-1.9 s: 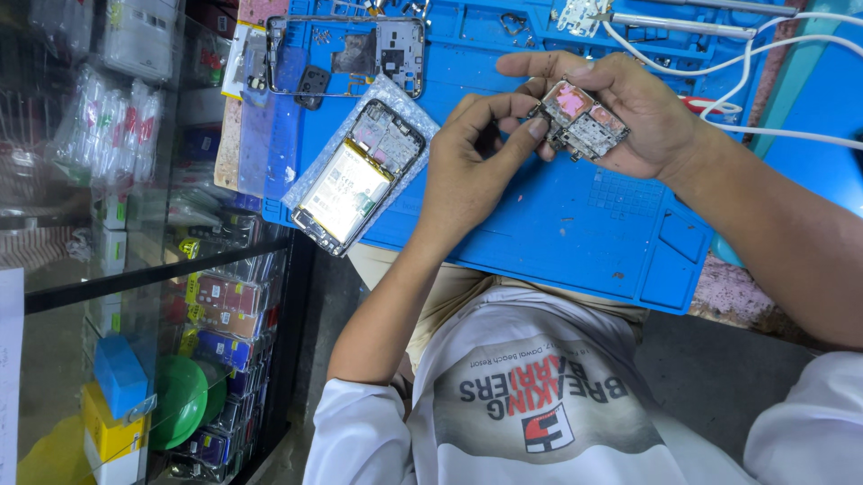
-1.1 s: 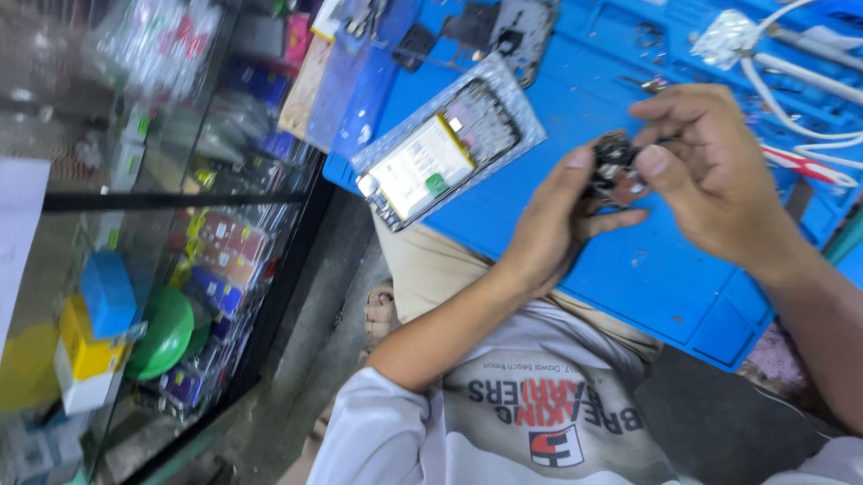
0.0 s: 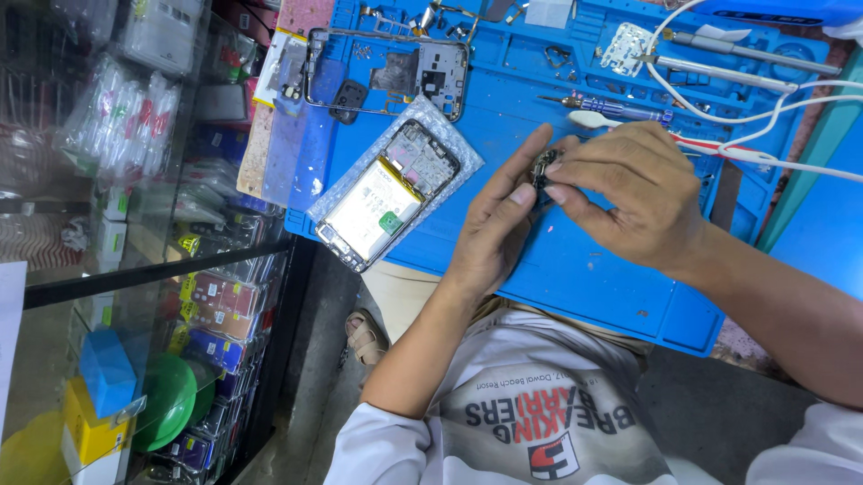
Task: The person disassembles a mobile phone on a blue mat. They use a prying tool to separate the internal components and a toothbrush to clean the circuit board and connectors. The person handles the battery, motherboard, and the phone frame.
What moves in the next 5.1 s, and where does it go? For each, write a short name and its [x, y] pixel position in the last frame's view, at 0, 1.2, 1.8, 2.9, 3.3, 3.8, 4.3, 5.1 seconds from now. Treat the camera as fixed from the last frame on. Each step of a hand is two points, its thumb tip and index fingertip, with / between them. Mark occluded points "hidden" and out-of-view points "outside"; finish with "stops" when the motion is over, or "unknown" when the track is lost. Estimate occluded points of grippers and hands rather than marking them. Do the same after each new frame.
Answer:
phone circuit board: [543, 175] [355, 39] [333, 79] [342, 75] [340, 64] [352, 71] [342, 79] [352, 79]
left hand: [529, 189]/[544, 132] [356, 47]/[354, 4] [280, 65]/[348, 58] [318, 59]/[327, 43] [312, 54]/[346, 24] [332, 61]/[349, 23] [295, 68]/[351, 40] [321, 74]/[345, 68]
right hand: [551, 184]/[561, 172] [376, 17]/[382, 29] [388, 44]/[394, 39] [395, 57]/[396, 53] [363, 76]/[364, 70] [364, 64]/[367, 71] [415, 56]/[423, 55] [367, 57]/[369, 64]

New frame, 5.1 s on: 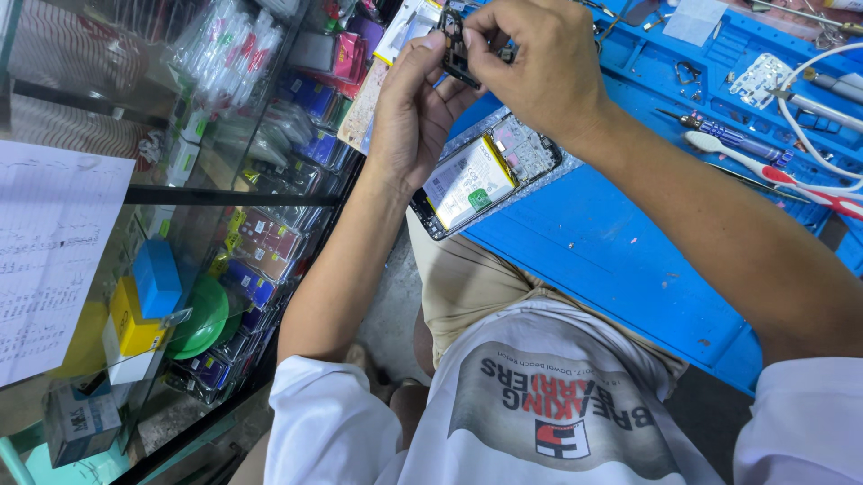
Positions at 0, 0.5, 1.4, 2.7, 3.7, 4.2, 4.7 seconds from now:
phone circuit board: [458, 48] [452, 51] [599, 206] [659, 196] stops
left hand: [427, 41]/[448, 41] [419, 38]/[455, 34] [593, 226]/[598, 134] [586, 259]/[615, 199] outside [648, 103]/[617, 93] unknown
right hand: [473, 32]/[474, 39] [487, 19]/[484, 25] [691, 45]/[686, 36] outside [696, 289]/[703, 276] unknown

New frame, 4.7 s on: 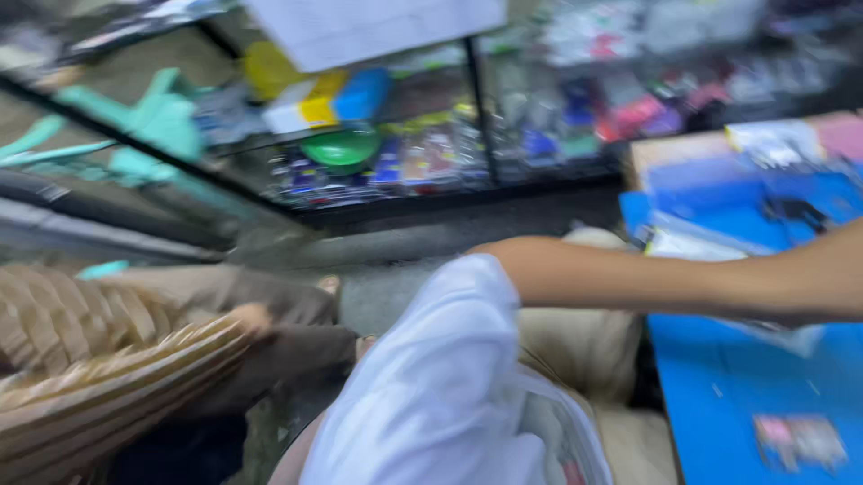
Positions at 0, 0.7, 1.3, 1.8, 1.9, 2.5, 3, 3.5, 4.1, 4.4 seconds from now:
right hand: [766, 396]/[813, 378] outside outside [856, 344]/outside [847, 340]/outside outside outside outside outside outside

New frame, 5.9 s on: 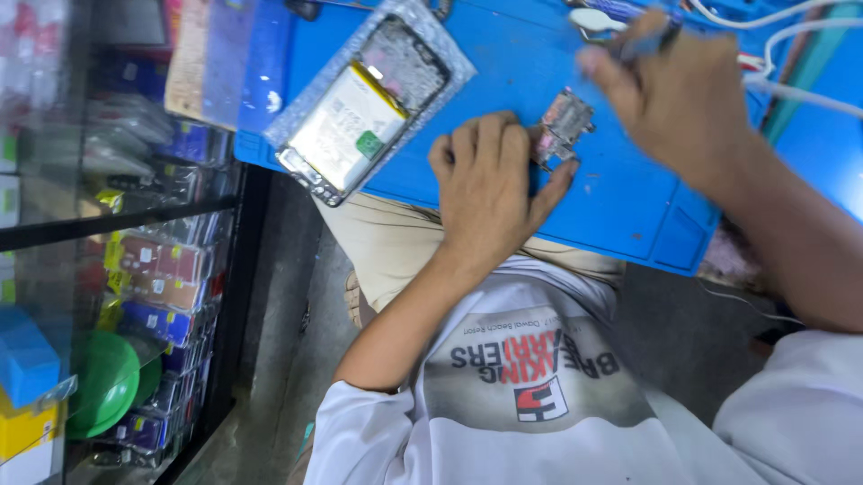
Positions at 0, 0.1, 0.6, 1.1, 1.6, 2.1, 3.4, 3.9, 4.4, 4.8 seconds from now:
metal prying tool with dark grip: [634, 38] [635, 101] [602, 100] [640, 44] [645, 23] [646, 60] [646, 23] [644, 60] [709, 18] [693, 33]
left hand: [572, 168]/[530, 137] [575, 167]/[531, 135] [576, 165]/[533, 136] [573, 159]/[529, 133] [575, 162]/[532, 132] [582, 168]/[535, 138] [589, 166]/[553, 114] [589, 160]/[562, 128] [595, 164]/[563, 114] [592, 168]/[595, 76]
right hand: [589, 93]/[612, 83] [590, 96]/[604, 86] [583, 77]/[617, 67] [589, 105]/[593, 94] [603, 48]/[632, 37] [597, 65]/[617, 63] [615, 32]/[639, 34] [600, 66]/[625, 61] [668, 30]/[678, 41] [668, 40]/[701, 33]

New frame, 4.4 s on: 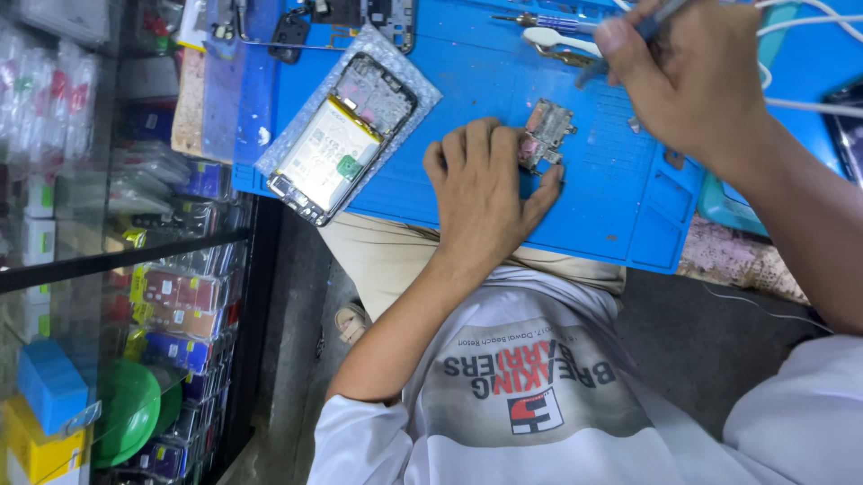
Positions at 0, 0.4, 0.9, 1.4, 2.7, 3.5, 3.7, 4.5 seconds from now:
metal prying tool with dark grip: [645, 27] [636, 42] [608, 33] [594, 50] stops
left hand: [558, 171]/[519, 128] [557, 176]/[544, 91] [537, 166]/[537, 101] [532, 117]/[542, 105] [544, 121]/[548, 108] stops
right hand: [605, 42]/[620, 51] [609, 51]/[640, 41] [580, 80]/[582, 66] [580, 88]/[563, 98] [579, 94]/[579, 99] [580, 89]/[579, 96] [585, 90]/[579, 97] [589, 84]/[581, 95]

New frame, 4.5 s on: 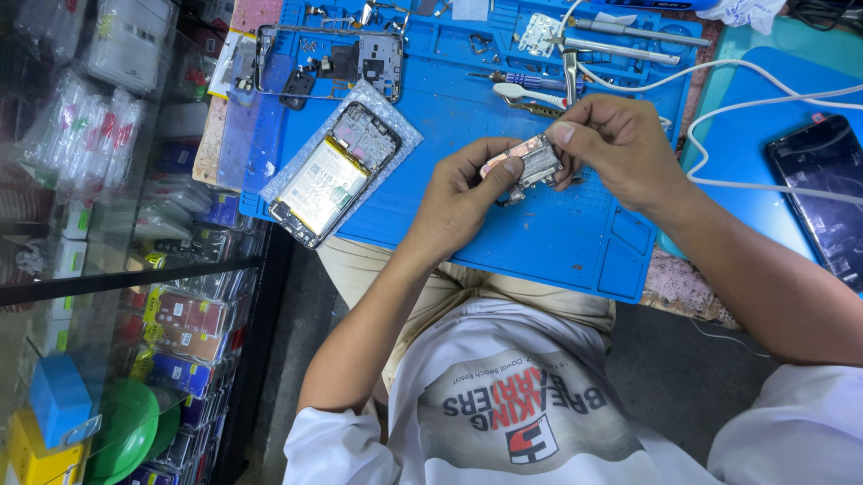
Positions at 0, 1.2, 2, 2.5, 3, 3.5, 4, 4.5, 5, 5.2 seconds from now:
phone circuit board: [525, 166] [474, 175] [471, 160] [471, 160] [471, 160] [471, 160] [471, 160] [471, 160] [471, 160] [489, 162]
red and white toothbrush: [553, 101] hidden [567, 210] [580, 158] [585, 170] [566, 237] [584, 170] [585, 145] [595, 146] [562, 99]
left hand: [517, 163]/[529, 150] [490, 215]/[460, 165] [490, 218]/[485, 191] [492, 224]/[491, 198] [494, 220]/[491, 197] [491, 218]/[455, 188] [491, 215]/[452, 183] [491, 213]/[453, 184] [493, 208]/[464, 171] [492, 214]/[471, 158]
right hand: [561, 130]/[556, 139] [660, 82]/[647, 61] [579, 242]/[549, 209] [579, 208]/[551, 176] [618, 220]/[573, 181] [631, 236]/[579, 198] [597, 217]/[563, 193] [619, 200]/[574, 166] [621, 159]/[592, 123] [576, 146]/[561, 119]

